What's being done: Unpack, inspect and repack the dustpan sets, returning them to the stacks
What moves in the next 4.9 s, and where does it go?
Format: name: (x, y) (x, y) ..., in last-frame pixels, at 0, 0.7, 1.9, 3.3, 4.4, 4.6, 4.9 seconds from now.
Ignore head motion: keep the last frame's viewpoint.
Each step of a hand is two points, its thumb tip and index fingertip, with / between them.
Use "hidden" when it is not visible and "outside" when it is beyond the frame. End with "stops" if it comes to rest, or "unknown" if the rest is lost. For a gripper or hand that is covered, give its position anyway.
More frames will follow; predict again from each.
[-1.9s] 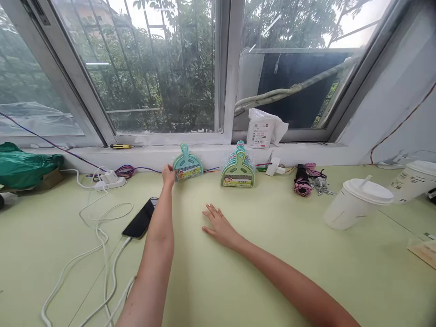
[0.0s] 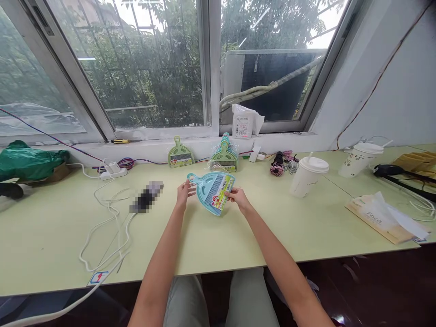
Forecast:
blue dustpan: (212, 192) (224, 188) (224, 196) (224, 202) (229, 191) (223, 189) (199, 183)
blue hand brush: (208, 189) (221, 186) (218, 196) (230, 202) (224, 194) (221, 189) (197, 180)
colorful paper label: (222, 193) (234, 189) (268, 194) (268, 194) (268, 194) (268, 194) (244, 188)
clear plastic bag: (204, 189) (157, 192) stops
left hand: (189, 178)/(193, 181) (142, 185)/(122, 192) (212, 189)/(215, 183) (213, 198)/(213, 203) (217, 189)/(218, 187) (216, 190)/(219, 189) (193, 187)/(195, 185)
right hand: (224, 192)/(225, 192) (234, 189)/(235, 189) (220, 190)/(221, 189) (230, 194)/(232, 193) (225, 186)/(224, 184) (231, 186)/(228, 182) (235, 192)/(232, 192)

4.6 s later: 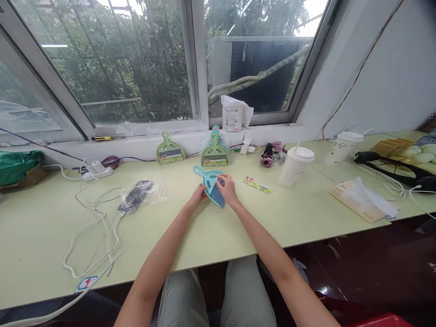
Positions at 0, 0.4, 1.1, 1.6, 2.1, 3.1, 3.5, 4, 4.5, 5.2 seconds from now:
blue dustpan: (214, 184) (189, 180) (193, 182) (201, 183) (204, 184) (212, 179) (214, 180) (211, 186) (210, 187) (204, 187)
blue hand brush: (212, 184) (188, 177) (191, 179) (200, 180) (202, 181) (209, 177) (210, 177) (207, 184) (206, 185) (201, 184)
colorful paper label: (258, 185) (234, 181) (216, 188) (208, 184) (210, 186) (219, 184) (220, 183) (217, 187) (217, 188) (208, 189)
clear plastic bag: (146, 193) (146, 193) (146, 193) (146, 193) (146, 193) (160, 188) (177, 186) (171, 188) (175, 183) (184, 177)
left hand: (207, 185)/(210, 185) (183, 184)/(185, 181) (187, 185)/(187, 183) (200, 184)/(201, 183) (205, 190)/(202, 184) (178, 194)/(186, 180) (177, 195)/(181, 200) (186, 185)/(181, 181) (181, 190)/(184, 187) (193, 183)/(196, 184)
right hand: (222, 180)/(218, 177) (226, 187)/(223, 187) (218, 190)/(218, 184) (212, 186)/(211, 177) (210, 192)/(211, 183) (219, 184)/(221, 181) (221, 184)/(223, 181) (218, 187)/(220, 183) (218, 188)/(219, 184) (210, 190)/(212, 186)

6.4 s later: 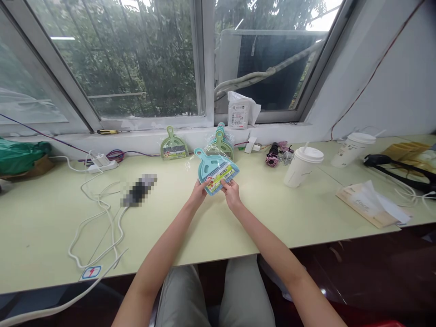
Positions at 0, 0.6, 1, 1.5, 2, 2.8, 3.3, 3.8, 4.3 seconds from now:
blue dustpan: (216, 170) (220, 169) (218, 170) (209, 176) (211, 180) (218, 168) (218, 151) stops
blue hand brush: (213, 166) (217, 165) (215, 167) (207, 172) (210, 176) (218, 164) (218, 148) stops
colorful paper label: (221, 178) (225, 175) (223, 177) (210, 182) (213, 185) (218, 177) (219, 160) stops
clear plastic bag: (211, 167) (217, 169) (218, 173) (209, 177) (211, 181) (218, 170) (218, 152) stops
left hand: (210, 179)/(211, 173) (220, 185)/(221, 178) (213, 182)/(210, 176) (201, 182)/(204, 179) (204, 189)/(206, 187) (206, 179)/(203, 170) (208, 161)/(202, 151) (207, 160)/(204, 154) unknown
right hand: (221, 179)/(223, 177) (225, 178)/(228, 176) (223, 179)/(224, 178) (225, 181)/(222, 179) (225, 181)/(224, 179) (229, 175)/(234, 172) (227, 158)/(234, 150) (223, 159)/(233, 150) (228, 154)/(233, 148)

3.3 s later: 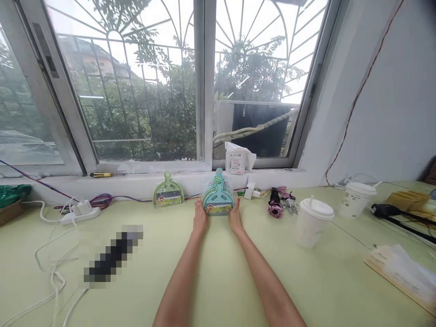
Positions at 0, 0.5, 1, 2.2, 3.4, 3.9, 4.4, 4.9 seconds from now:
green dustpan: (168, 192) (168, 192) (168, 192) (170, 195) (200, 236) (211, 237) (218, 235) (218, 229)
green hand brush: (168, 189) (168, 189) (168, 189) (170, 192) (196, 231) (206, 233) (213, 233) (215, 226)
colorful paper label: (168, 201) (168, 201) (168, 201) (172, 203) (205, 247) (218, 246) (226, 240) (226, 237)
clear plastic bag: (168, 193) (168, 193) (168, 193) (170, 197) (200, 242) (209, 245) (162, 235) (92, 269)
right hand: (229, 207)/(236, 198) (224, 208)/(234, 198) (229, 203)/(234, 195) (193, 260)/(186, 250) (217, 240)/(213, 248) (218, 242)/(224, 237) (227, 237)/(229, 232) (226, 234)/(229, 231)

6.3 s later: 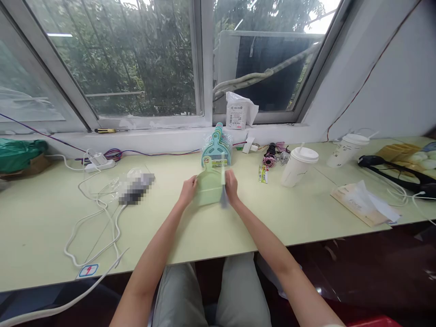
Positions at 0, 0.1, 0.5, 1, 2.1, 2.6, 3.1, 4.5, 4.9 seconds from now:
green dustpan: (208, 186) (200, 186) (188, 189) (206, 192) (222, 193) (206, 183) (192, 178) (204, 181) (204, 178)
green hand brush: (223, 184) (235, 180) (242, 187) (233, 190) (221, 191) (205, 181) (191, 176) (201, 178) (200, 176)
colorful paper label: (263, 174) (263, 174) (263, 174) (263, 174) (263, 174) (263, 174) (225, 180) (208, 186) (210, 182)
left hand: (197, 178)/(201, 179) (187, 179)/(190, 182) (177, 181)/(176, 184) (192, 189)/(191, 195) (202, 189)/(207, 183) (201, 182)/(199, 180) (187, 178)/(185, 176) (203, 185)/(200, 178) (205, 186)/(200, 176)
right hand: (228, 172)/(220, 176) (238, 168)/(229, 172) (243, 177)/(244, 180) (228, 183)/(231, 183) (215, 191)/(215, 190) (243, 172)/(249, 165) (233, 181)/(227, 179) (204, 191)/(202, 175) (214, 181)/(225, 170)

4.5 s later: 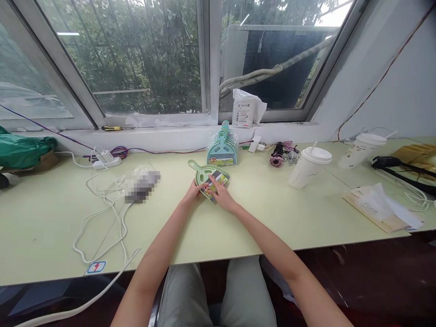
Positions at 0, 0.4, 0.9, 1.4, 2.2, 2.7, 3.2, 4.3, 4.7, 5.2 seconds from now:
green dustpan: (211, 180) (211, 177) (216, 178) (215, 180) (216, 185) (215, 182) (212, 182) (222, 167) (209, 171) (211, 176)
green hand brush: (207, 176) (207, 174) (212, 175) (211, 177) (212, 184) (211, 179) (209, 178) (220, 163) (206, 167) (210, 172)
colorful paper label: (215, 185) (217, 181) (222, 180) (221, 180) (223, 185) (221, 183) (216, 183) (229, 172) (214, 175) (213, 182)
clear plastic bag: (133, 181) (133, 181) (133, 181) (171, 174) (179, 176) (179, 172) (196, 170) (221, 167) (211, 173) (213, 179)
left hand: (209, 184)/(206, 177) (212, 185)/(207, 174) (185, 174)/(187, 171) (180, 178)/(183, 173) (180, 184)/(181, 186) (186, 177)/(186, 178) (202, 180)/(205, 181) (220, 183)/(223, 178) (205, 180)/(203, 173) (205, 184)/(208, 182)
right hand: (211, 190)/(209, 174) (221, 180)/(232, 169) (223, 180)/(225, 177) (223, 181)/(226, 177) (225, 184)/(226, 179) (223, 182)/(225, 178) (219, 183)/(220, 181) (229, 175)/(231, 172) (224, 176)/(223, 179) (229, 176)/(225, 177)

